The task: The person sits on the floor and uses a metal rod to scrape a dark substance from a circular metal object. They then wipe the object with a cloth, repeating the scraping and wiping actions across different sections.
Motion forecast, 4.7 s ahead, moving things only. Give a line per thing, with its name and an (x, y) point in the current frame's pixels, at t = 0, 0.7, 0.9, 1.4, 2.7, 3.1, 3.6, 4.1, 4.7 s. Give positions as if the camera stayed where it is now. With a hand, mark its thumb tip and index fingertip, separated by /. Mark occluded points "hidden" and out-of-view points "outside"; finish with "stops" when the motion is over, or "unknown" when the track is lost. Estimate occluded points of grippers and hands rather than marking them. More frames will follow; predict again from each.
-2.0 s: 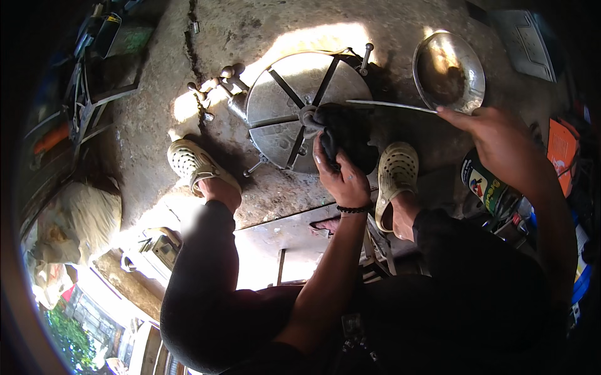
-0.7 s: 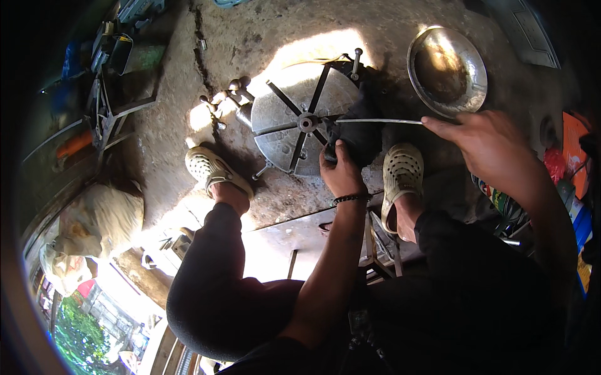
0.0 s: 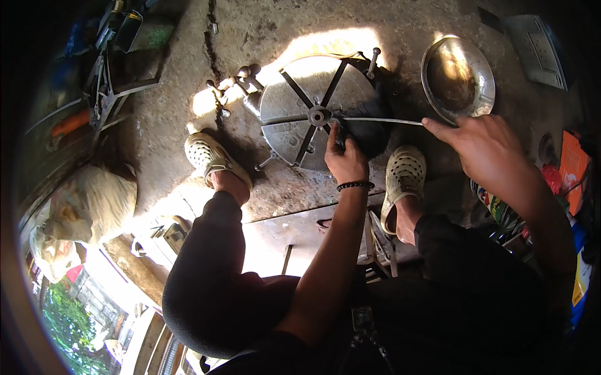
thin metal rod: (413, 123) (411, 123) (410, 123) (380, 115) (382, 100) (425, 101) (432, 119) (419, 117) (386, 107)
dark cloth rag: (364, 134) (364, 135) (363, 135) (355, 135) (360, 127) (395, 136) (360, 128) (350, 132) (354, 127)
left hand: (349, 136)/(338, 121) (349, 143)/(331, 124) (348, 141)/(330, 122) (356, 129)/(343, 116) (351, 130)/(335, 118) (388, 139)/(374, 123) (347, 135)/(329, 123) (351, 145)/(323, 123) (348, 128)/(319, 111)
right hand: (468, 143)/(433, 120) (460, 143)/(427, 124) (453, 140)/(421, 124) (429, 131)/(419, 117) (438, 100)/(401, 94) (477, 101)/(446, 94) (488, 131)/(459, 116) (465, 129)/(437, 114) (411, 116)/(395, 103)

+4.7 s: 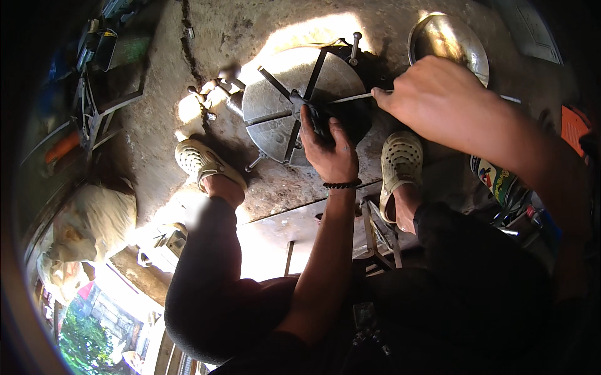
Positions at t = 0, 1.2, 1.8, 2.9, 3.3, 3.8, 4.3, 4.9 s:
thin metal rod: (368, 95) (415, 78) (457, 87) (424, 127) (434, 149) (492, 135) (412, 88) (463, 84)
dark cloth rag: (338, 119) (341, 97) (390, 101) (333, 108) (356, 105) (395, 87) (337, 99) (394, 94)
left hand: (333, 121)/(301, 107) (350, 97)/(341, 97) (409, 110)/(402, 102) (333, 102)/(328, 100) (359, 104)/(357, 100) (411, 110)/(408, 97) (339, 98)/(335, 96) (401, 102)/(397, 91)
right hand: (396, 102)/(377, 89) (429, 25)/(430, 70) (495, 45)/(478, 83) (382, 109)/(389, 125) (416, 141)/(423, 145) (520, 125)/(495, 140) (416, 46)/(413, 84) (467, 43)/(463, 82)

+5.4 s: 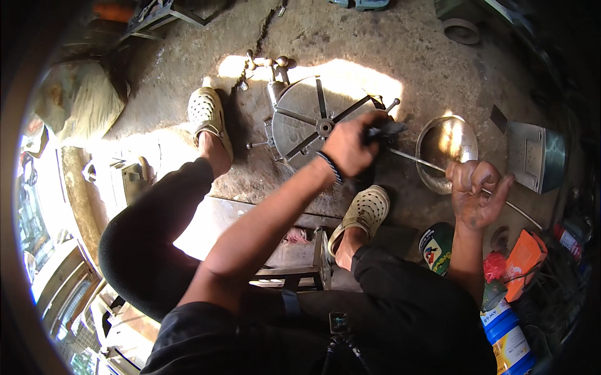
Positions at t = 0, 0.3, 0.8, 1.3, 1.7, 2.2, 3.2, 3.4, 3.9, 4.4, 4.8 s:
thin metal rod: (468, 180) (444, 184) (450, 172) (449, 150) (401, 130) (400, 131) (448, 136) (432, 136) (400, 75) (380, 63) (403, 48)
dark cloth rag: (377, 139) (290, 155) (311, 90) (307, 93) (320, 100) (327, 98) (336, 108) (328, 101) (332, 96) (333, 98) (357, 82)
left hand: (373, 145)/(383, 115) (308, 130)/(320, 113) (334, 59)/(343, 59) (309, 82)/(304, 68) (325, 87)/(328, 77) (332, 88)/(338, 77) (331, 93)/(329, 85) (331, 91)/(332, 84) (342, 89)/(337, 81) (339, 90)/(334, 81) (358, 72)/(351, 63)
right hand: (516, 176)/(480, 192) (492, 172)/(455, 194) (493, 166)/(459, 187) (514, 149)/(462, 169) (441, 114)/(403, 148) (416, 105)/(391, 142) (503, 139)/(455, 152) (485, 132)/(439, 156) (407, 41)/(392, 85) (380, 29)/(375, 66) (396, 17)/(399, 55)

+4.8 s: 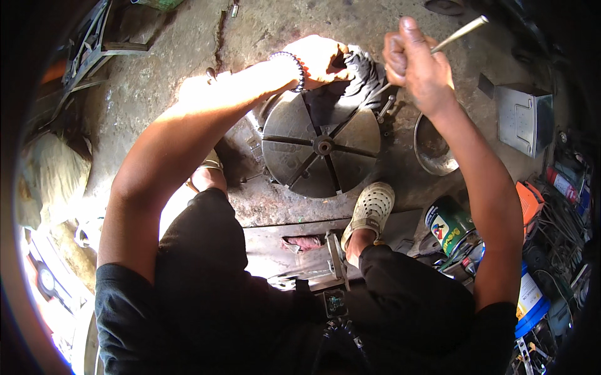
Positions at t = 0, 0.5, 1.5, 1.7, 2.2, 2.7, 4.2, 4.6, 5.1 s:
thin metal rod: (418, 60) (480, 112) (440, 134) (462, 115) (467, 156) (432, 157) (433, 155) (440, 175) (472, 148)
dark cloth rag: (349, 86) (334, 110) (342, 100) (359, 42) (331, 105) (331, 107) (330, 110) (348, 97) (351, 52)
left hand: (350, 76)/(336, 63) (343, 100)/(336, 90) (343, 87)/(329, 74) (364, 62)/(349, 45) (329, 101)/(325, 93) (333, 104)/(328, 100) (332, 111)/(320, 98) (346, 91)/(328, 82) (343, 56)/(325, 35)
right hand: (409, 20)/(410, 66) (532, 94)/(500, 115) (455, 108)/(428, 136) (478, 99)/(454, 119) (519, 146)/(476, 166) (459, 140)/(430, 162) (467, 143)/(437, 160) (463, 172)/(425, 171) (514, 158)/(486, 160)

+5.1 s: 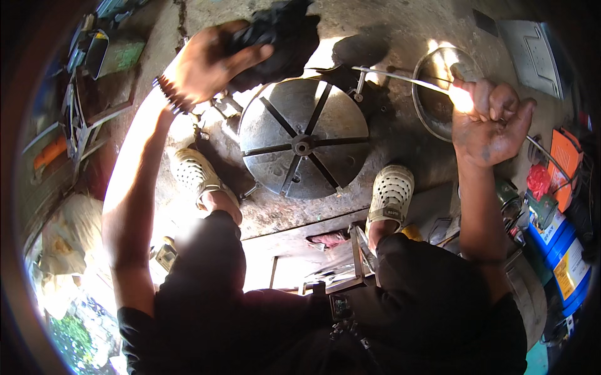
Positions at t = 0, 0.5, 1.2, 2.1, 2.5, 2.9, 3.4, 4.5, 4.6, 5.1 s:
thin metal rod: (474, 103) (443, 127) (432, 140) (428, 157) (426, 144) (424, 143) (420, 159) (448, 117) (438, 124) (325, 45)
dark cloth rag: (280, 42) (293, 110) (299, 105) (297, 107) (294, 105) (299, 105) (300, 96) (300, 99) (291, 102) (294, 108)
left hand: (265, 53)/(248, 37) (281, 110)/(273, 95) (292, 107)/(286, 90) (292, 118)/(284, 102) (300, 112)/(294, 96) (300, 115)/(296, 94) (308, 95)/(300, 83) (290, 95)/(288, 83) (290, 94)/(290, 80) (302, 89)/(294, 81)
right hand: (536, 106)/(498, 117) (498, 101)/(459, 135) (474, 117)/(431, 148) (468, 138)/(422, 163) (464, 123)/(419, 154) (450, 111)/(415, 146) (407, 141)/(394, 149) (491, 90)/(459, 126) (476, 91)/(446, 125) (303, 2)/(315, 43)

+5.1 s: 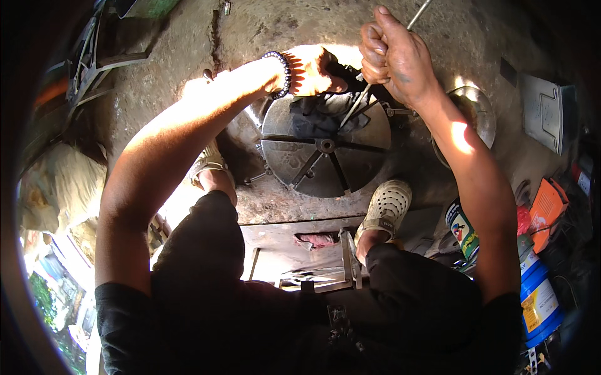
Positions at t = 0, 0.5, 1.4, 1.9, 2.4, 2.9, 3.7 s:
thin metal rod: (390, 56) (448, 26) (455, 120) (476, 108) (494, 130) (474, 155) (470, 157)
dark cloth rag: (327, 103) (370, 59) (341, 101) (371, 55) (299, 50) (341, 109) (341, 102)
left hand: (343, 87)/(332, 77) (363, 49)/(346, 46) (335, 95)/(320, 85) (360, 56)/(354, 60) (293, 38)/(289, 37) (337, 115)/(320, 114) (337, 114)/(326, 109)
right hand: (384, 11)/(382, 51) outside/(436, 20) (484, 92)/(450, 123) (515, 107)/(477, 111) (544, 141)/(514, 147) (510, 143)/(480, 160) (501, 140)/(463, 160)

